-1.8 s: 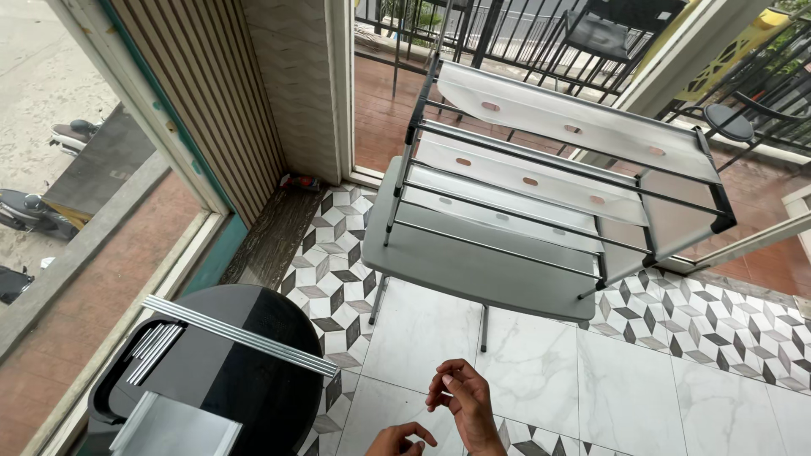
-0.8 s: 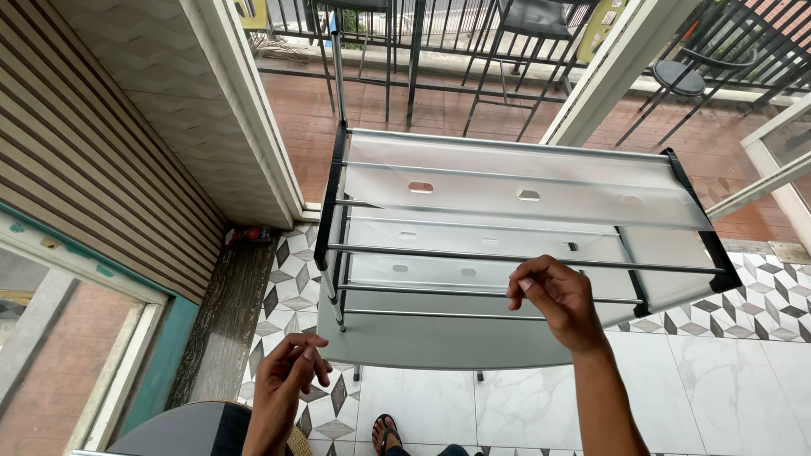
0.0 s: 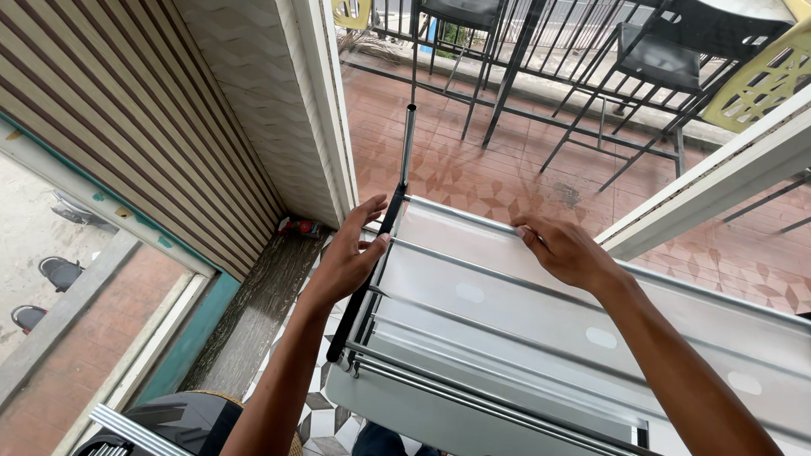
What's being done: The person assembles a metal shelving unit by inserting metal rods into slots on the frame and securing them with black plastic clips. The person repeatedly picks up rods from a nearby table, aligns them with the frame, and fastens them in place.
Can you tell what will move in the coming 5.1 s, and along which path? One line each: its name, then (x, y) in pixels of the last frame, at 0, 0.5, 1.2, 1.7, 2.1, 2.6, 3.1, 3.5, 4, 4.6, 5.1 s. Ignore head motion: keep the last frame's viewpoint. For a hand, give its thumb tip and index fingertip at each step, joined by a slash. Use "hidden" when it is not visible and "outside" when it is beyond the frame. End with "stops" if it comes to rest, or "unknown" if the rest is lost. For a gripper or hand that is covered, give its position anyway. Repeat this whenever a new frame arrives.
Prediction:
short metal tube: (408, 144) (408, 144) (408, 144) (422, 153) (418, 149) (420, 141) (445, 120) (557, 86) (504, 210) (408, 447) outside
left hand: (387, 236)/(382, 197) (404, 209)/(406, 176) (406, 199)/(407, 170) (417, 163)/(431, 170) (431, 179)/(435, 172) (424, 200)/(432, 207) (428, 202)/(431, 210) (428, 198)/(435, 201) (405, 180)/(410, 168) outside outside
right hand: (521, 231)/(522, 232) (517, 220)/(531, 234) (523, 225)/(534, 238) (482, 228)/(492, 235) (403, 158)/(404, 139) (398, 130)/(424, 165) (438, 91)/(449, 138) (577, 47)/(578, 120) (522, 172)/(529, 215) (436, 405)/(431, 412) outside

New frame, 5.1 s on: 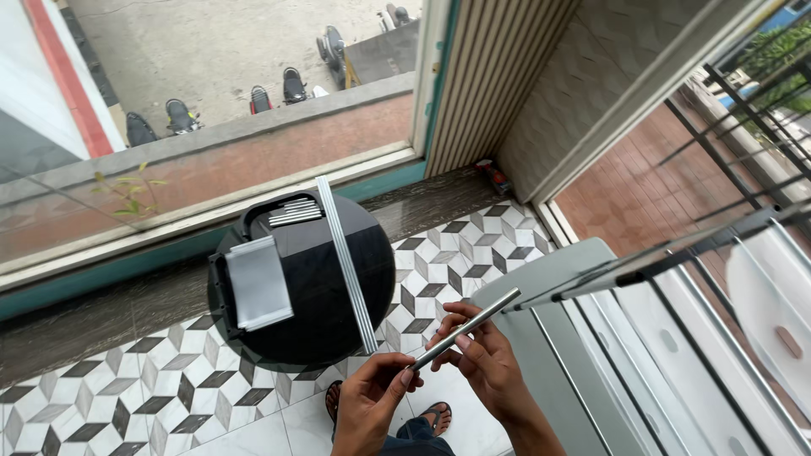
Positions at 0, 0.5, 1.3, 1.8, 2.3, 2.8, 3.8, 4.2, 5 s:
short metal tube: (464, 329) (261, 339) (247, 290) (262, 254) (278, 245) (286, 227) (290, 219) stops
left hand: (410, 372)/(412, 361) (205, 377)/(215, 369) (203, 330)/(207, 328) (213, 287)/(221, 284) (241, 282)/(246, 279) (239, 303)/(246, 300) (225, 294)/(235, 295) (219, 292)/(229, 295) (333, 448)/outside
right hand: (462, 337)/(447, 307) (262, 346)/(271, 331) (252, 291)/(258, 284) (265, 255)/(271, 253) (281, 245)/(285, 249) (288, 227)/(292, 233) (262, 266)/(263, 266) (258, 312)/(258, 311) outside

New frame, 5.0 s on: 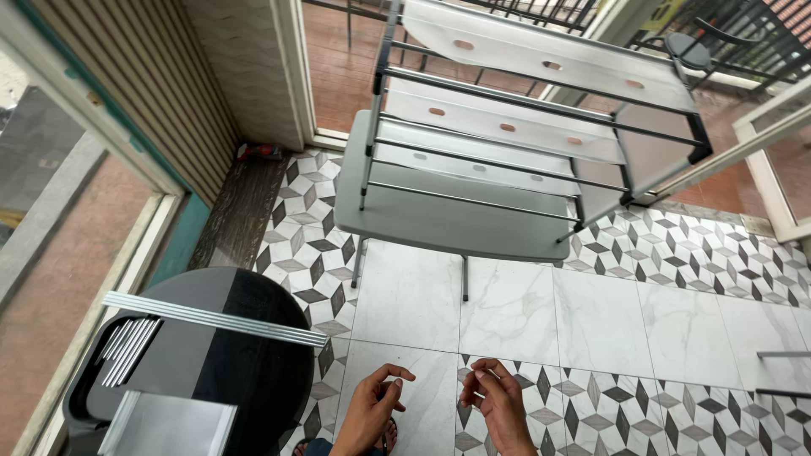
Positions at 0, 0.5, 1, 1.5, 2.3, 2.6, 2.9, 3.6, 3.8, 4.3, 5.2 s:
left hand: (399, 380)/(411, 380) (472, 329)/(480, 334) (572, 191)/(579, 193) (675, 114)/(678, 94) (669, 123)/(666, 118) (667, 127)/(660, 121) (668, 127)/(665, 118) (671, 128)/(657, 124) (669, 128)/(663, 119) (668, 139)/(679, 134) (653, 162)/(649, 160)
right hand: (481, 374)/(473, 372) (564, 355)/(557, 351) (590, 261)/(582, 257) (644, 186)/(638, 181) (651, 149)/(654, 141) (651, 149)/(656, 142) (652, 149)/(661, 140) (655, 147)/(659, 139) (650, 151)/(655, 143) (658, 153)/(652, 153) (614, 171)/(619, 160)

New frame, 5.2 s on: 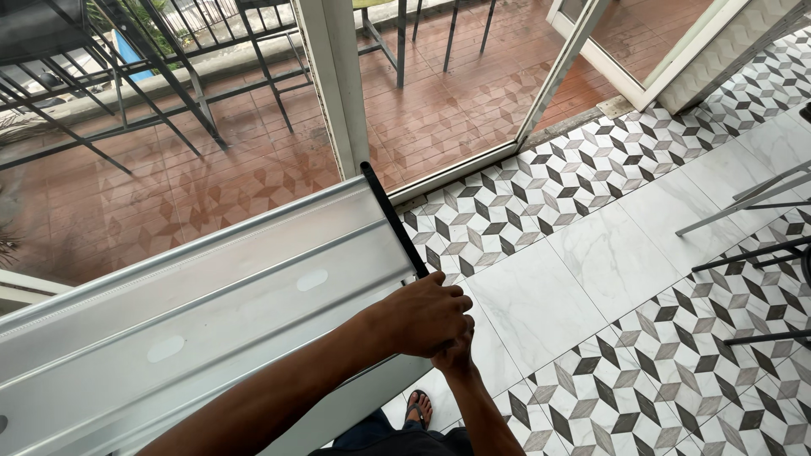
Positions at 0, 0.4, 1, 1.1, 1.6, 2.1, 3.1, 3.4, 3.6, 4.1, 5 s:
left hand: (451, 340)/(447, 333) (441, 345)/(441, 340) (431, 353)/(431, 343) (431, 354)/(431, 344) (451, 352)/(454, 344) (448, 358)/(473, 332) (352, 336)/(365, 311) (382, 326)/(394, 312) (418, 290)/(425, 282) (430, 184)/(427, 175) (389, 143)/(375, 145)
right hand: (427, 329)/(428, 303) (412, 298)/(421, 280) (437, 324)/(434, 328) (439, 327)/(433, 331) (434, 330)/(445, 303) (431, 340)/(440, 311) (412, 195)/(410, 176) (399, 173)/(391, 156) (401, 162)/(385, 158) (389, 158)/(375, 157) (380, 158)/(367, 167)

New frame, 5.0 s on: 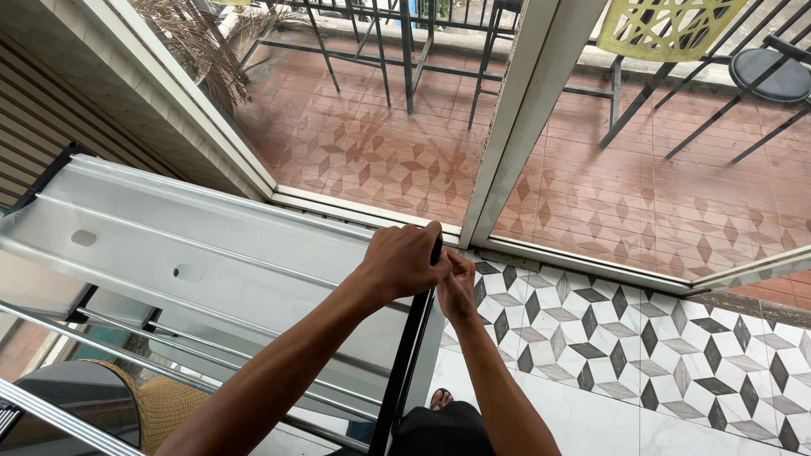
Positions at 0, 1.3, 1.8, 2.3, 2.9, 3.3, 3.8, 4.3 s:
left hand: (440, 262)/(426, 253) (224, 417)/(234, 395) outside outside outside (55, 330)/(39, 332) (57, 329)/(51, 331) (20, 339)/(43, 326)
right hand: (441, 257)/(426, 256) (454, 384)/(460, 365) outside outside outside outside/(16, 337) outside outside

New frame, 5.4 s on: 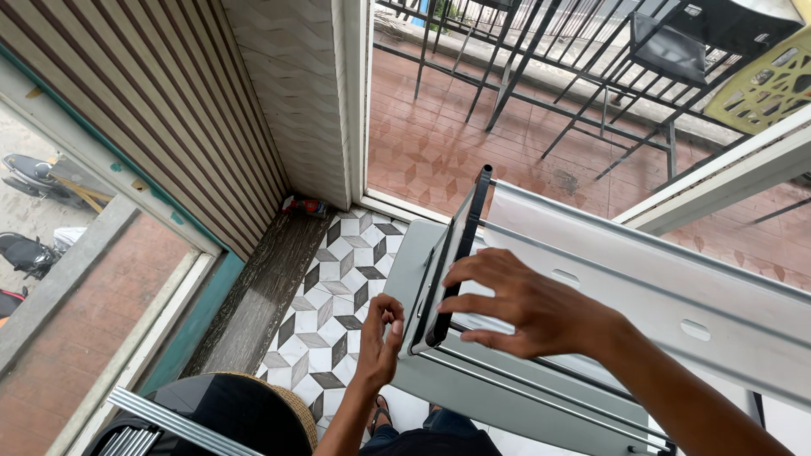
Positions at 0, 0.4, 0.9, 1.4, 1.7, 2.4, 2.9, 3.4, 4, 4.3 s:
shelf tier with black ends, metal rods and translucent sheet: (678, 329) (678, 329) (678, 329) (678, 329) (678, 329) (649, 321) (651, 324) (653, 314) (641, 310) (632, 296)
left hand: (403, 320)/(403, 310) (449, 198)/(453, 179) (468, 182)/(481, 184) (467, 181)/(480, 188) (469, 182)/(477, 199) (470, 188)/(480, 194) (471, 190)/(481, 195) (472, 188)/(476, 203) (438, 207)/(447, 185) (436, 230)/(437, 209)
right hand: (468, 341)/(449, 316) (536, 185)/(525, 180) (490, 185)/(488, 182) (482, 183)/(484, 188) (483, 186)/(485, 192) (486, 187)/(488, 194) (487, 187)/(488, 195) (501, 153)/(495, 163) (488, 150)/(485, 162) (435, 169)/(430, 169)

